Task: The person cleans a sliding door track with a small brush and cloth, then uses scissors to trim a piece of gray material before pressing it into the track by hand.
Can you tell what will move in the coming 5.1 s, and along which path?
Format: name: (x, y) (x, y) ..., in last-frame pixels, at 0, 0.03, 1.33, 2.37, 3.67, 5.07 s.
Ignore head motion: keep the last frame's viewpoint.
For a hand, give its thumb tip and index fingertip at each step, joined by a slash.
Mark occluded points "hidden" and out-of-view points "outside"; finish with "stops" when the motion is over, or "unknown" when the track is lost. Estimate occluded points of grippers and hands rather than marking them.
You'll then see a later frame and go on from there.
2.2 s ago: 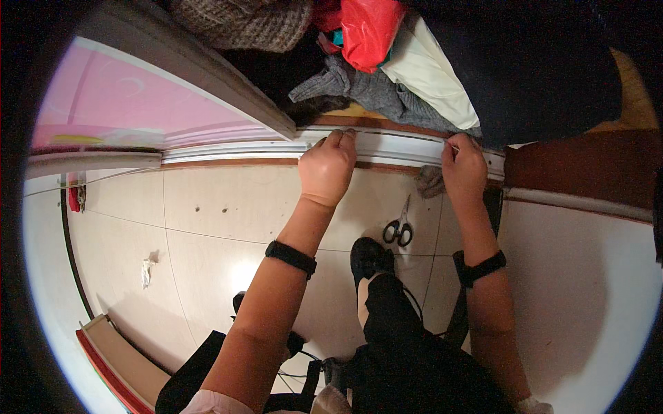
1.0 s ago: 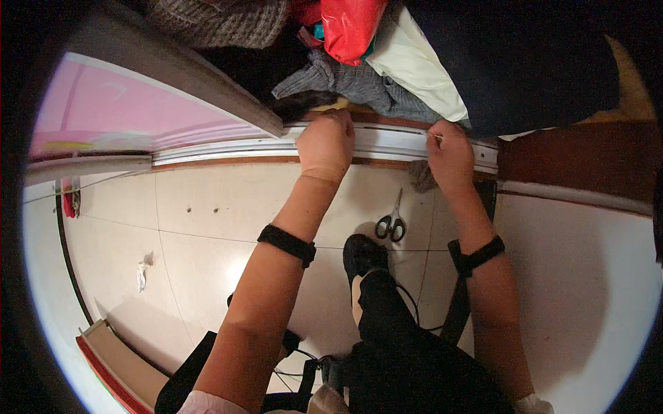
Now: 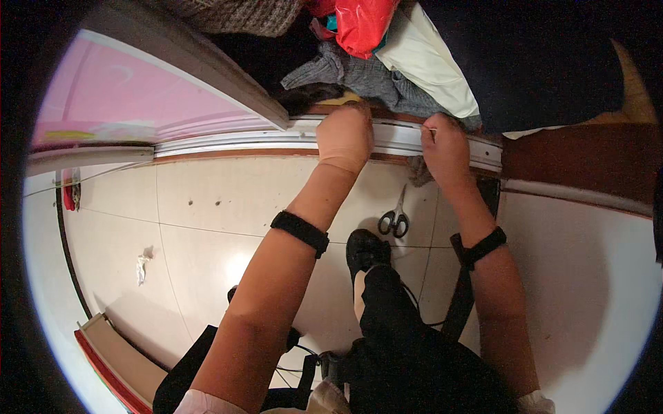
black-handled scissors: (396, 215) (396, 215) (396, 215) (396, 215) (463, 185) (449, 126)
gray-brown cloth: (417, 171) (417, 171) (417, 171) (437, 256) (422, 219) (427, 165)
left hand: (366, 119)/(361, 121) (367, 119)/(361, 121) (374, 118)/(370, 120) (375, 117)/(372, 118) (388, 118)/(385, 116) (372, 121)/(368, 120)
right hand: (425, 128)/(430, 130) (425, 129)/(430, 130) (419, 124)/(423, 125) (438, 236)/(445, 226) (452, 190)/(458, 175) (458, 133)/(456, 133)

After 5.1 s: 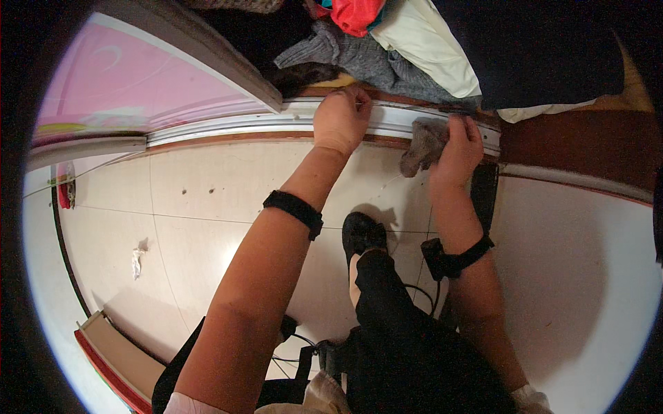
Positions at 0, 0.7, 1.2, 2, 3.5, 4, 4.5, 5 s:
black-handled scissors: (445, 109) (447, 114) (446, 111) (436, 117) (445, 116) (444, 113) (423, 117) (452, 117)
gray-brown cloth: (424, 146) (419, 144) (419, 145) (409, 148) (416, 156) (425, 145) (410, 151) (429, 149)
right hand: (455, 116)/(453, 117) (455, 113)/(446, 113) (447, 110)/(442, 108) (436, 110)/(433, 111) (456, 116)/(450, 113) (453, 117)/(447, 112) (438, 114)/(429, 114) (460, 112)/(455, 112)

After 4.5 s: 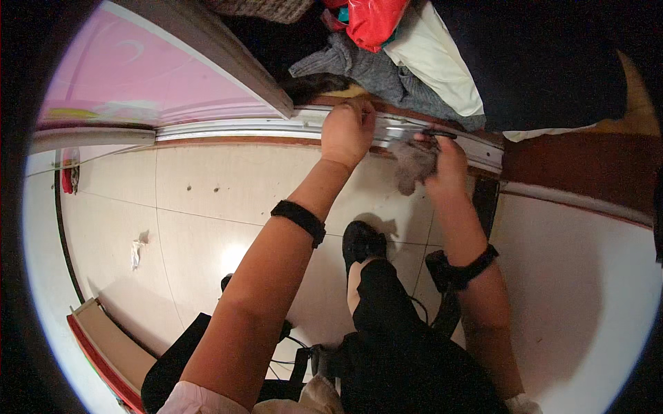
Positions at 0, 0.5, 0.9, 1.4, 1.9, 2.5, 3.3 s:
black-handled scissors: (427, 131) (455, 133) (446, 130) (444, 126) (437, 130) (451, 140) (460, 166)
gray-brown cloth: (412, 164) (431, 163) (422, 161) (422, 156) (410, 164) (423, 173) (429, 195)
left hand: (371, 113)/(367, 111) (372, 112)/(367, 113) (370, 113)/(366, 113) (369, 112)/(365, 109) (396, 129)/(400, 118) (398, 121)/(399, 118) (355, 146)/(347, 151)
right hand: (442, 129)/(433, 129) (464, 128)/(459, 128) (454, 130)/(451, 125) (454, 128)/(449, 124) (441, 121)/(438, 122) (458, 131)/(455, 133) (469, 162)/(462, 157)

